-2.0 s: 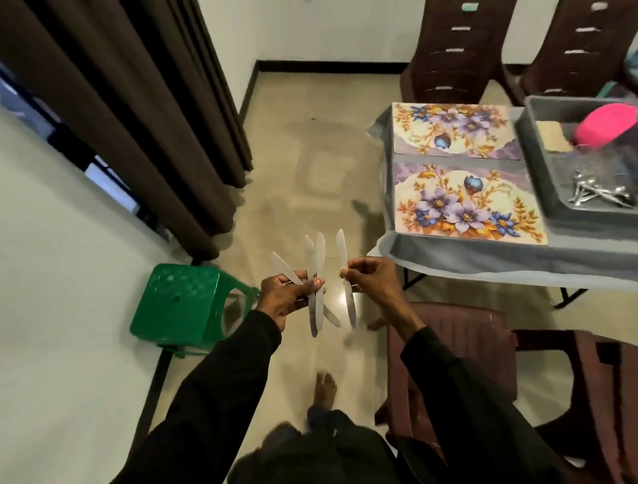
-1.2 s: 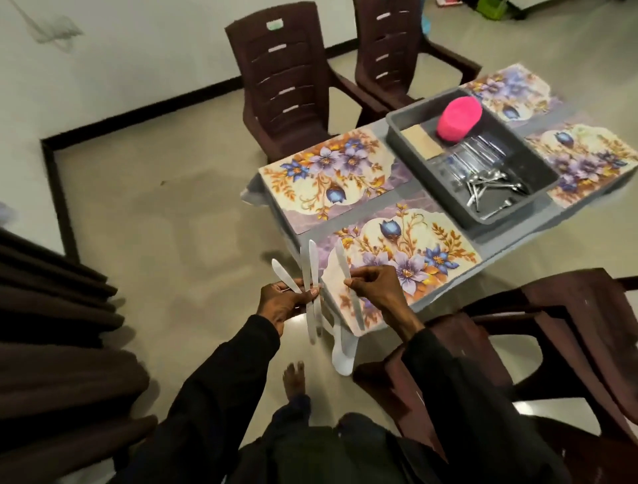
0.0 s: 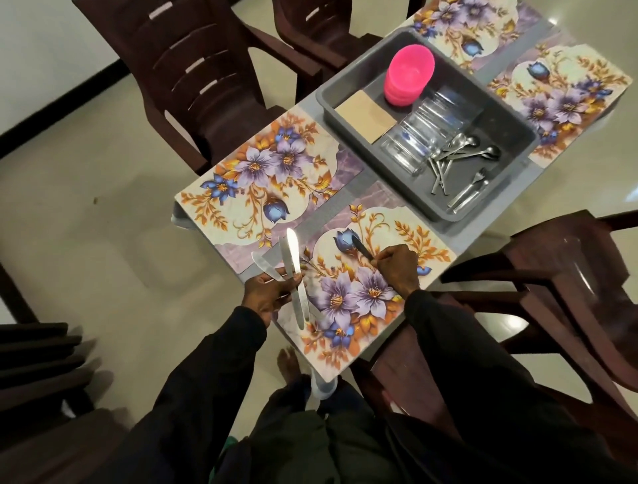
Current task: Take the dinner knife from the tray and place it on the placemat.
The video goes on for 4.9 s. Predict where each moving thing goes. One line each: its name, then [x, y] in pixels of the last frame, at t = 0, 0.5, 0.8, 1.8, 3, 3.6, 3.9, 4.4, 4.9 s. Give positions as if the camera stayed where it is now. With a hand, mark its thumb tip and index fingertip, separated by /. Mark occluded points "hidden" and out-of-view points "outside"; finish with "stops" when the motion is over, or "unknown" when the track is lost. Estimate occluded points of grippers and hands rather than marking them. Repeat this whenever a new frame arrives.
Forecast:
silver dinner knife: [298, 274] [296, 272] [286, 266] [210, 202] [271, 157] [248, 205] [247, 211] [256, 205] [252, 195]
silver dinner knife: [292, 282] [290, 280] [279, 274] [156, 212] [236, 114] [244, 127] [243, 131] [246, 122] [239, 119]
silver dinner knife: [282, 280] [280, 278] [270, 272] [149, 206] [231, 112] [239, 123] [241, 125] [247, 115] [237, 113]
left hand: [302, 280]/[297, 273] [298, 275]/[293, 270] [288, 270]/[283, 264] [160, 205]/[169, 202] [232, 111]/[245, 117] [237, 126]/[246, 133] [239, 128]/[248, 137] [245, 119]/[253, 124] [235, 116]/[245, 122]
right hand: [378, 264]/[375, 264] [376, 261]/[373, 264] [371, 252]/[364, 254] [203, 183]/[201, 192] [261, 143]/[267, 142] [243, 194]/[245, 197] [245, 202]/[241, 207] [258, 197]/[251, 205] [249, 187]/[244, 187]

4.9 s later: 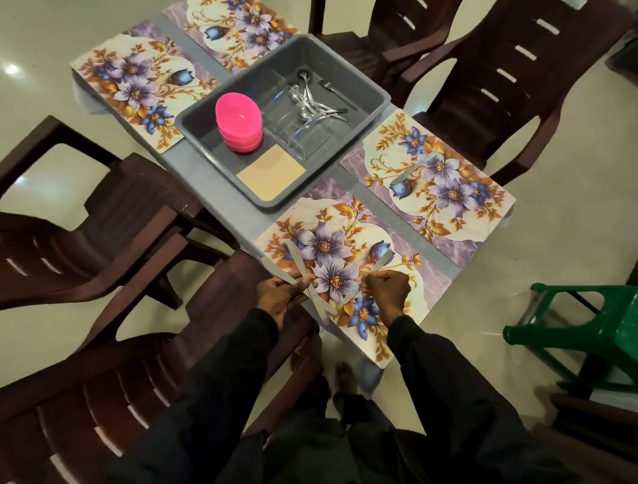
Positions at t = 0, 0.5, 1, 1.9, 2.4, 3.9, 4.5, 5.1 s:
silver dinner knife: [366, 277] [411, 171] stops
silver dinner knife: [307, 281] [300, 351] outside outside outside outside outside [12, 31]
silver dinner knife: [298, 285] [289, 365] outside outside outside outside outside outside
left hand: [309, 282]/[305, 277] [300, 361]/[296, 347] outside outside outside outside outside outside
right hand: [371, 272]/[369, 279] [283, 337]/[296, 339] outside outside outside outside outside outside

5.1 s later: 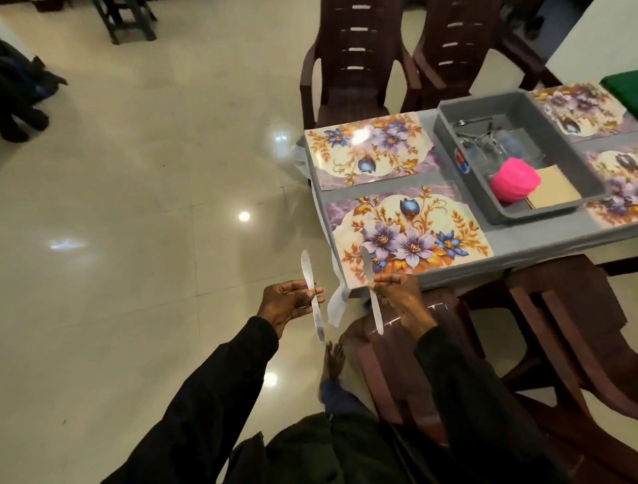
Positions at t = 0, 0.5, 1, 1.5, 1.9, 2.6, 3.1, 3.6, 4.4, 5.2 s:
silver dinner knife: [373, 290] [416, 242] [421, 235] stops
silver dinner knife: [313, 295] [345, 244] [341, 240] [336, 225] [317, 193] [292, 138] [335, 123] [365, 129] [352, 164] [356, 177]
left hand: [311, 297]/[314, 289] [350, 227]/[348, 226] [346, 221]/[346, 221] [338, 205]/[338, 204] [312, 170]/[313, 172] [285, 108]/[289, 112] [332, 94]/[336, 98] [343, 102]/[347, 103] [348, 103]/[351, 105] [355, 90]/[360, 96]
right hand: [367, 286]/[372, 282] [415, 237]/[417, 235] [421, 227]/[420, 228] [422, 222]/[420, 224] [334, 164]/[335, 167] [312, 107]/[312, 109] [345, 83]/[344, 91] [378, 105]/[372, 103] [349, 140]/[348, 138] [355, 150]/[352, 157]

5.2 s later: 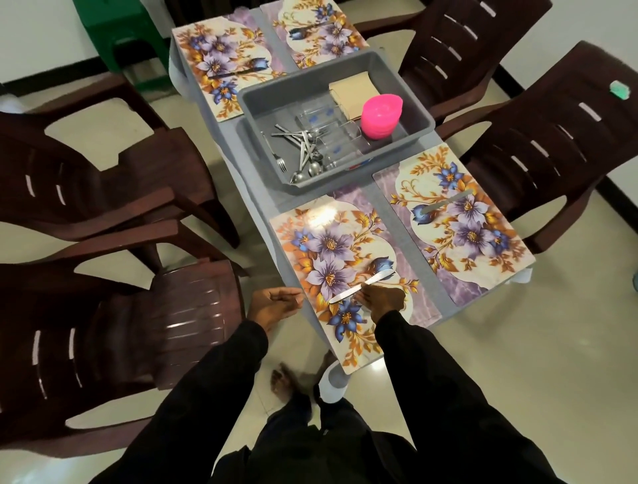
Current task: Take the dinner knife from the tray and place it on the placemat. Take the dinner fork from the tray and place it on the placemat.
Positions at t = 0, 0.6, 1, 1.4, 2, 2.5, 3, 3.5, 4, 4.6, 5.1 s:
silver dinner fork: [273, 152] [273, 152] [273, 152] [273, 152] [273, 152] [273, 152] [279, 149] [286, 146] [273, 171] stops
left hand: [304, 301]/[301, 294] [297, 290]/[294, 281] [301, 268]/[301, 265] [312, 230]/[319, 228] [301, 184]/[305, 183] [270, 161]/[270, 164] [259, 161]/[260, 163] [275, 142]/[274, 141] [264, 155]/[268, 158] [264, 160]/[266, 165] [262, 157]/[265, 162]
right hand: [359, 288]/[364, 292] [377, 273]/[378, 273] [379, 255]/[376, 255] [385, 216]/[383, 217] [362, 164]/[361, 163] [305, 140]/[288, 142] [291, 150]/[284, 149] [281, 135]/[281, 138] [294, 140]/[284, 128] [296, 164]/[288, 159] [304, 161]/[295, 161]

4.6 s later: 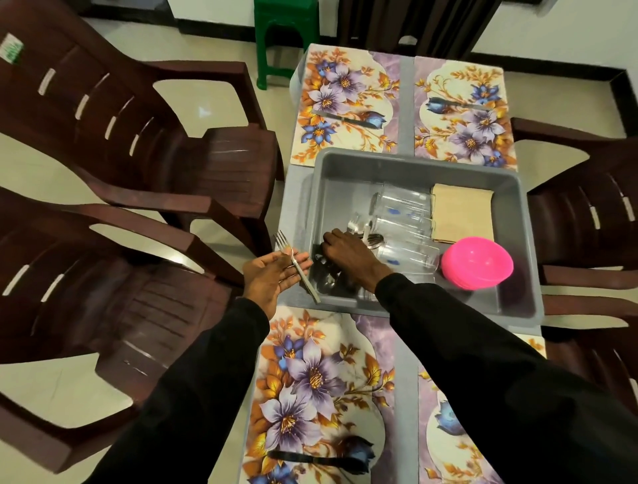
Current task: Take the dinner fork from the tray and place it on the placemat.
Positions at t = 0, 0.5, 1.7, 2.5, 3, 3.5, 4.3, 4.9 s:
silver dinner fork: hidden [340, 242] [343, 242] [297, 267] [287, 267] [293, 266] [298, 267] [291, 270]
silver dinner fork: hidden [334, 273] [334, 273] [334, 273] [327, 274] [332, 246] [310, 269] [287, 269]
left hand: [292, 253]/[296, 254] [291, 250]/[295, 251] [303, 248]/[308, 248] [291, 257]/[294, 254] [289, 263]/[289, 257] [291, 260]/[291, 251] [293, 261]/[294, 255] [288, 261]/[287, 256]
right hand: [338, 260]/[333, 250] [347, 266]/[336, 260] [337, 236]/[343, 237] [365, 245]/[356, 243] [333, 270]/[329, 270] [331, 232]/[338, 233] [308, 253]/[313, 250] [295, 260]/[302, 260]

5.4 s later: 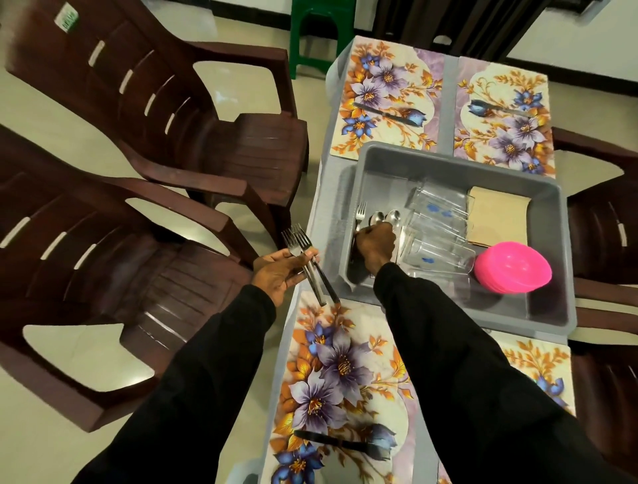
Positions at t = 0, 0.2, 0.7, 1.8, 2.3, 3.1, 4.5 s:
silver dinner fork: [304, 266] [296, 273] [308, 337] outside outside outside outside
silver dinner fork: [308, 265] [300, 271] [312, 334] outside outside outside outside
silver dinner fork: [318, 263] [307, 270] [324, 349] outside outside outside outside
silver dinner fork: [357, 228] [357, 230] [381, 311] outside outside outside outside
left hand: [310, 256]/[309, 251] [302, 261]/[302, 257] [319, 326]/[317, 318] outside outside outside outside
right hand: [360, 232]/[363, 233] [358, 236]/[358, 239] [378, 303]/[380, 294] outside outside outside outside

